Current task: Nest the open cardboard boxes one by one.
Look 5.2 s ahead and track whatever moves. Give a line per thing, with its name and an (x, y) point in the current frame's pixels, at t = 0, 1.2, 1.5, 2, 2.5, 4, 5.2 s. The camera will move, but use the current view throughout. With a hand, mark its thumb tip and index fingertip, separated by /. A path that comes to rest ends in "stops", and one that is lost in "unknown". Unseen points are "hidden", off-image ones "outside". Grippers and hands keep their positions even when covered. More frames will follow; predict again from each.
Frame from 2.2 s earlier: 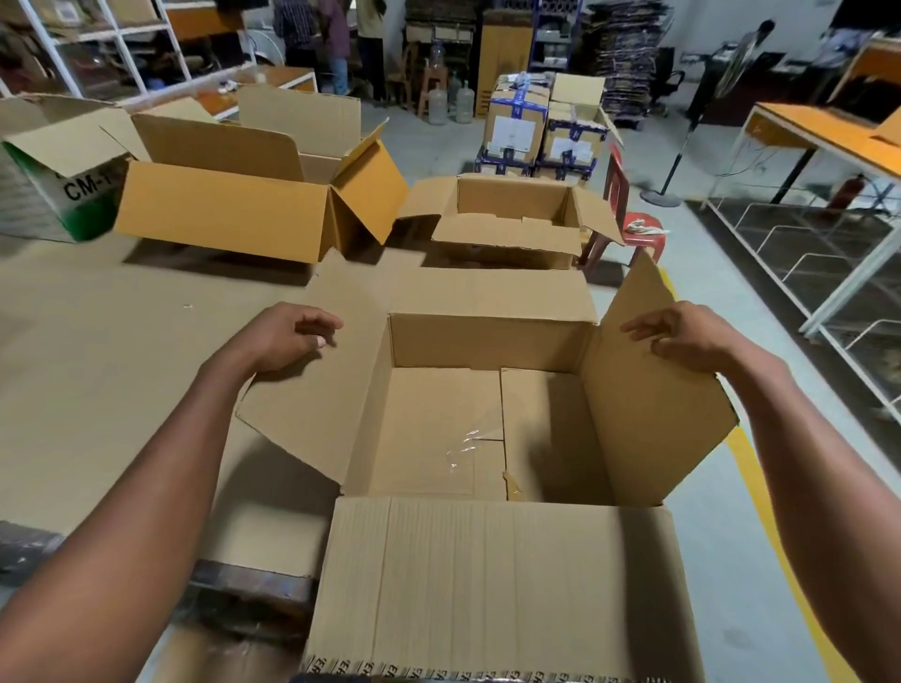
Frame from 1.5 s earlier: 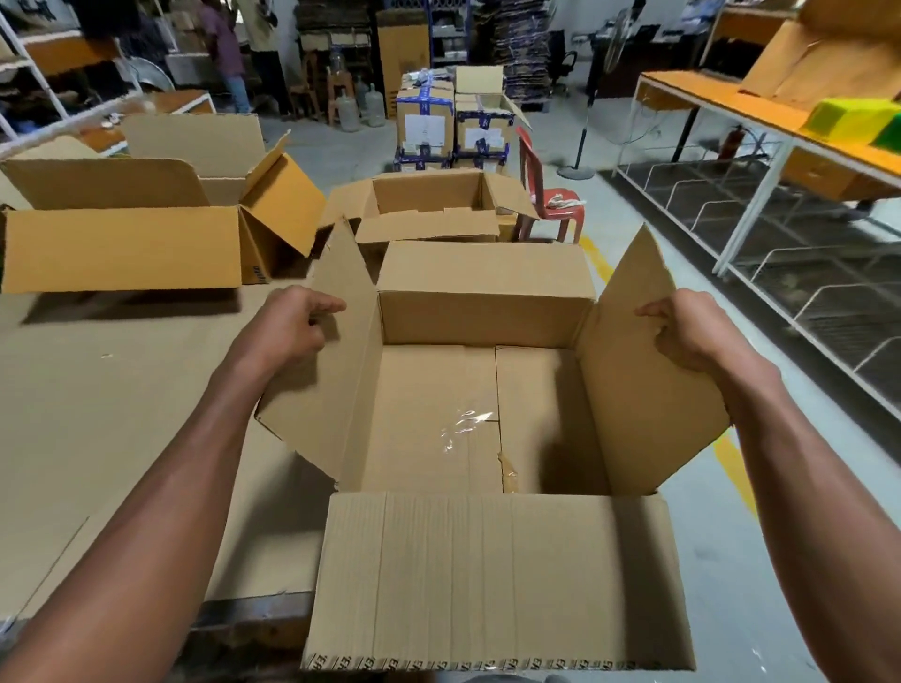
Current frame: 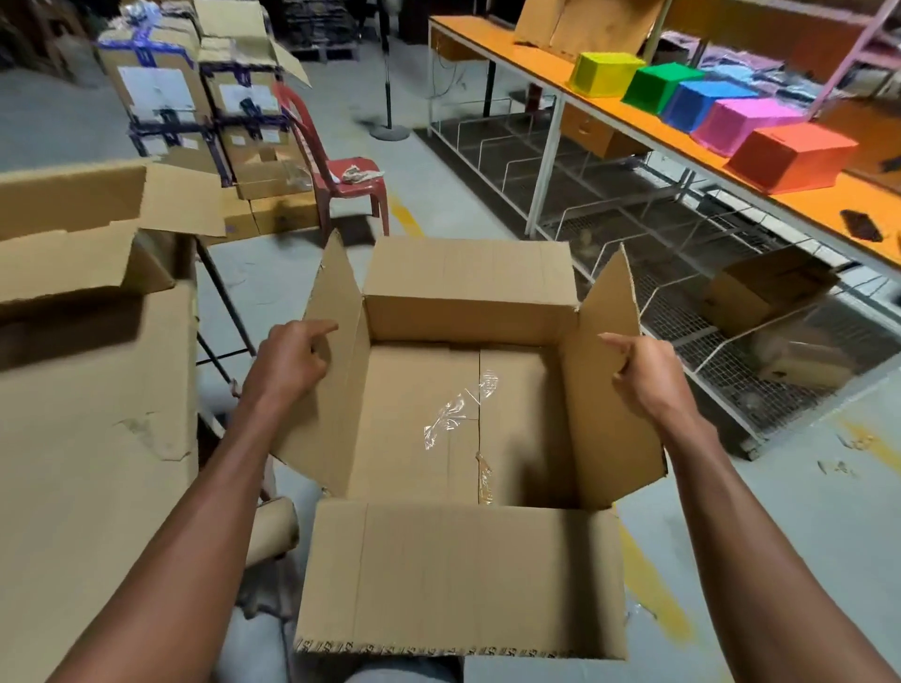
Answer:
large brown cardboard box: (469, 430) (382, 151) (333, 119) (261, 85) (160, 69) outside outside
left hand: (305, 364)/(334, 322) (283, 137)/(287, 116) (244, 107)/(246, 89) (170, 77)/(167, 63) (71, 67)/(55, 55) outside outside
right hand: (626, 381)/(605, 338) (439, 112)/(424, 100) (384, 80)/(370, 71) (299, 46)/(283, 38) (179, 31)/(157, 24) outside outside

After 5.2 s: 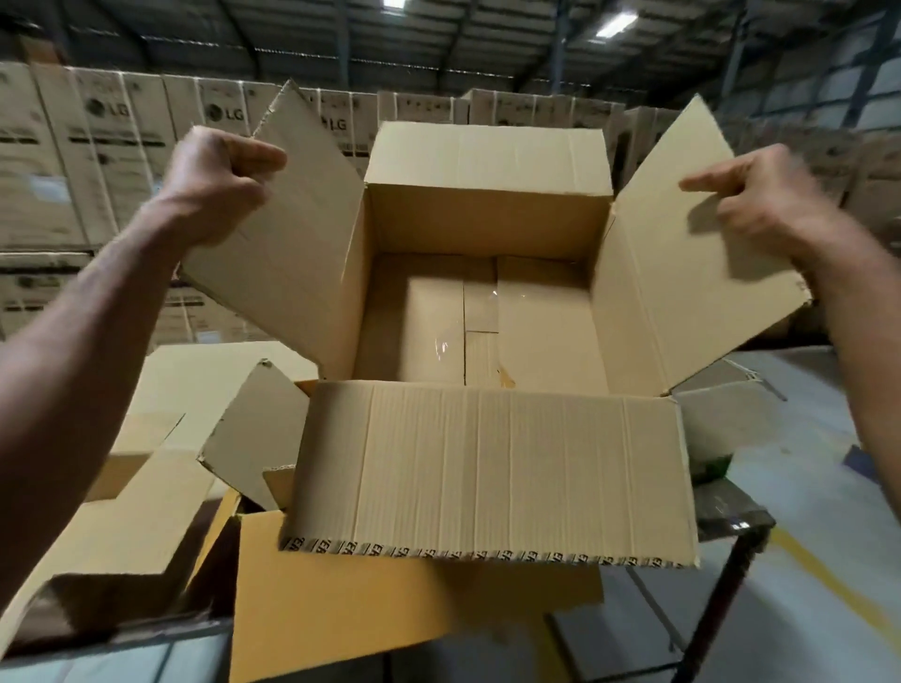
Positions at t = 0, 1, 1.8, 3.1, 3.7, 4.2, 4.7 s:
large brown cardboard box: (486, 331) (425, 370) (419, 390) (413, 447) (412, 450) (412, 451) (251, 415)
left hand: (264, 196)/(278, 152) (260, 282)/(278, 260) (255, 302)/(275, 273) (268, 417)/(287, 394) (256, 427)/(275, 407) (251, 437)/(275, 412) (265, 408)/(276, 389)
right hand: (702, 216)/(685, 175) (548, 272)/(531, 257) (542, 301)/(517, 281) (519, 383)/(506, 370) (523, 390)/(509, 383) (529, 411)/(523, 402) (465, 363)/(460, 356)

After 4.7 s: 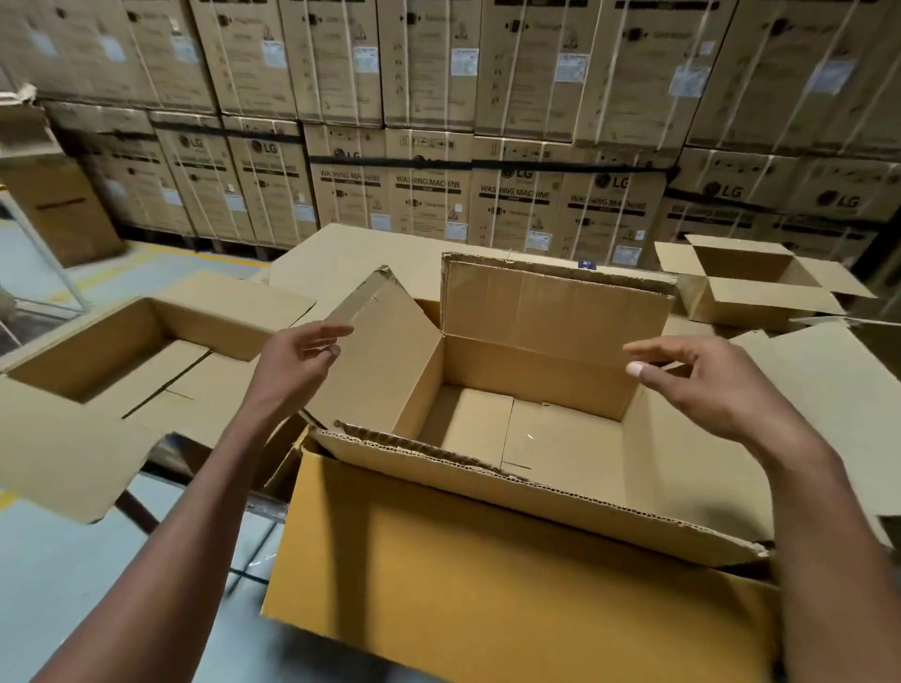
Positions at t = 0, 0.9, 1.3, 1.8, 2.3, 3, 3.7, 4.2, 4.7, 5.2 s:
shallow brown cardboard box: (155, 377) (155, 377) (155, 377) (155, 377) (161, 388) (170, 392) (45, 354) (41, 353) outside outside
left hand: (337, 347)/(354, 325) outside/(5, 611) outside (3, 415)/(20, 399) (27, 340)/(35, 331) (7, 322)/(21, 318) (9, 289)/(28, 280) (39, 297)/(72, 286) outside outside
right hand: (630, 364)/(624, 346) (92, 578)/(81, 550) (33, 548)/(28, 529) (156, 404)/(161, 391) (229, 374)/(247, 375) (181, 335)/(185, 321) (189, 347)/(188, 333) (193, 347)/(193, 331) (142, 383)/(158, 349) outside

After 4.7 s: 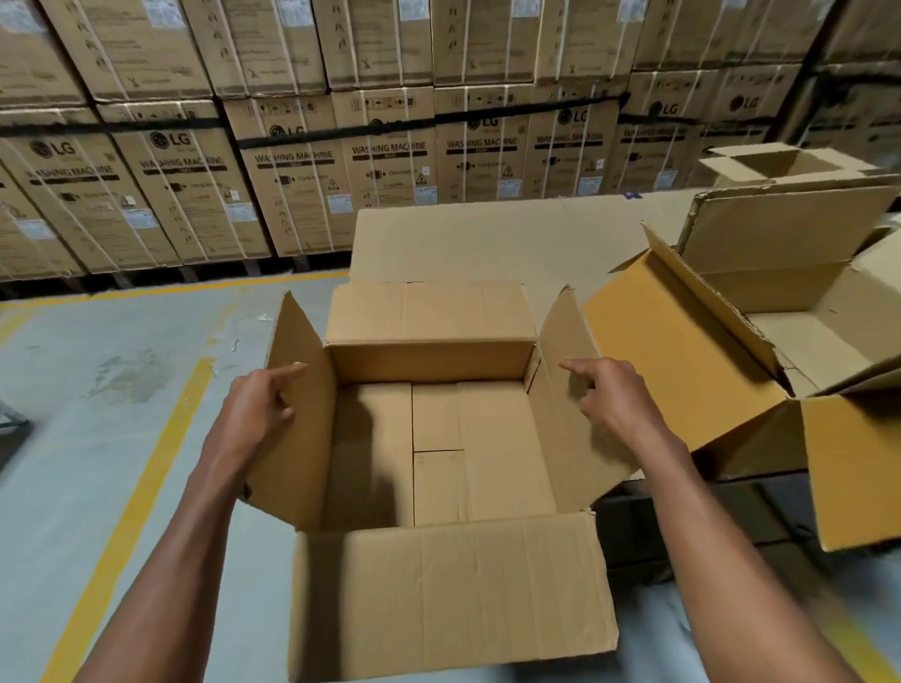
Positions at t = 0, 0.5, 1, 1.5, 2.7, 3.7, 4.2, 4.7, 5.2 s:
shallow brown cardboard box: (439, 453) (384, 580) outside outside outside hidden outside outside outside
left hand: (277, 411)/(299, 364) (228, 465)/(270, 419) (333, 589)/(394, 555) outside outside unknown
right hand: (602, 398)/(566, 361) (589, 631)/(580, 548) outside unknown

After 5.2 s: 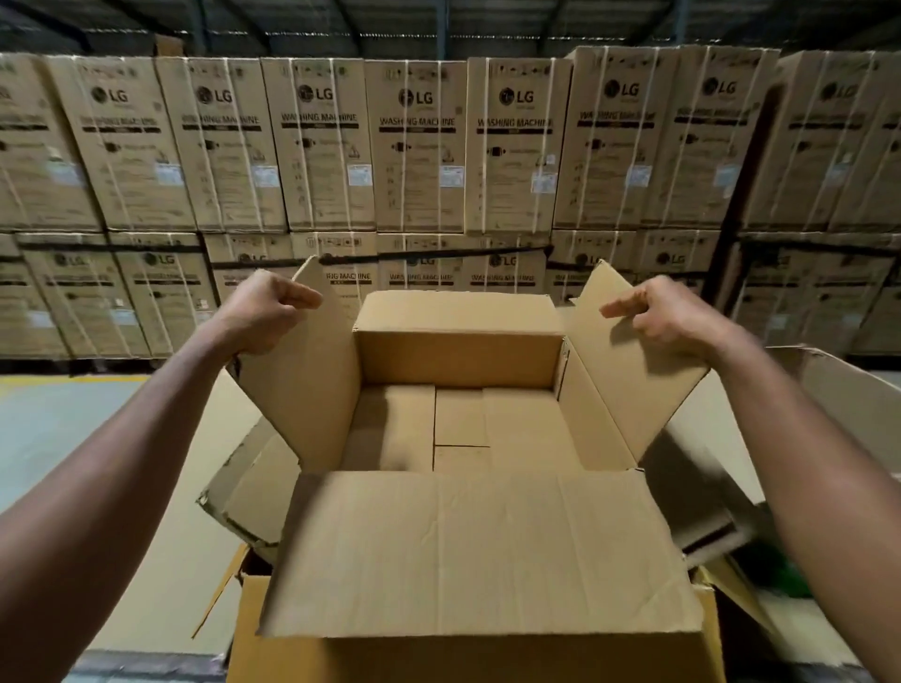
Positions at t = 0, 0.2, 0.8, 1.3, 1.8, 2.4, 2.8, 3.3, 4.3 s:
shallow brown cardboard box: (465, 437) (463, 462) (464, 476) (463, 487) (468, 488) (469, 491) (451, 474) stops
left hand: (293, 314)/(317, 296) (291, 359)/(318, 338) (314, 440)/(339, 417) (311, 463)/(336, 435) (311, 459)/(336, 432) (309, 465)/(322, 443) (339, 420)/(348, 409) (534, 458)/(557, 441) outside
right hand: (637, 326)/(603, 307) (625, 362)/(591, 342) (619, 440)/(593, 415) (618, 467)/(590, 439) (636, 465)/(609, 443) (623, 483)/(612, 466) (639, 496)/(627, 479) (843, 676)/(826, 630) outside

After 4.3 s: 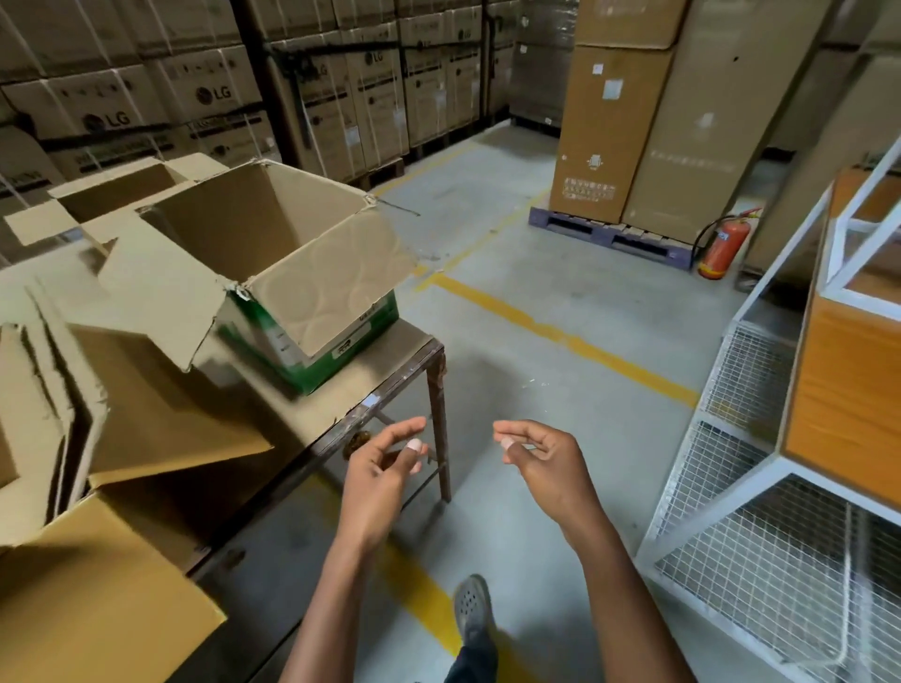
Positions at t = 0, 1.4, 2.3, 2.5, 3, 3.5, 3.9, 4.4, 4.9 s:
green and white printed cardboard box: (275, 275) (275, 275) (275, 275) (285, 253) (286, 237) (287, 230) (277, 256) (267, 269) (319, 227)
left hand: (418, 444)/(427, 422) (391, 167)/(389, 155) (373, 241)/(350, 242) (371, 206)/(352, 200) (296, 139)/(277, 140) (312, 143)/(290, 152) (312, 140)/(287, 145) (336, 155)/(301, 163) (418, 121)/(382, 110)
right hand: (505, 441)/(496, 427) (400, 149)/(391, 140) (292, 137)/(287, 133) (265, 133)/(265, 131) (225, 158)/(209, 165) (193, 148)/(177, 151) (191, 123)/(184, 121) (198, 121)/(187, 124) (242, 89)/(225, 77)

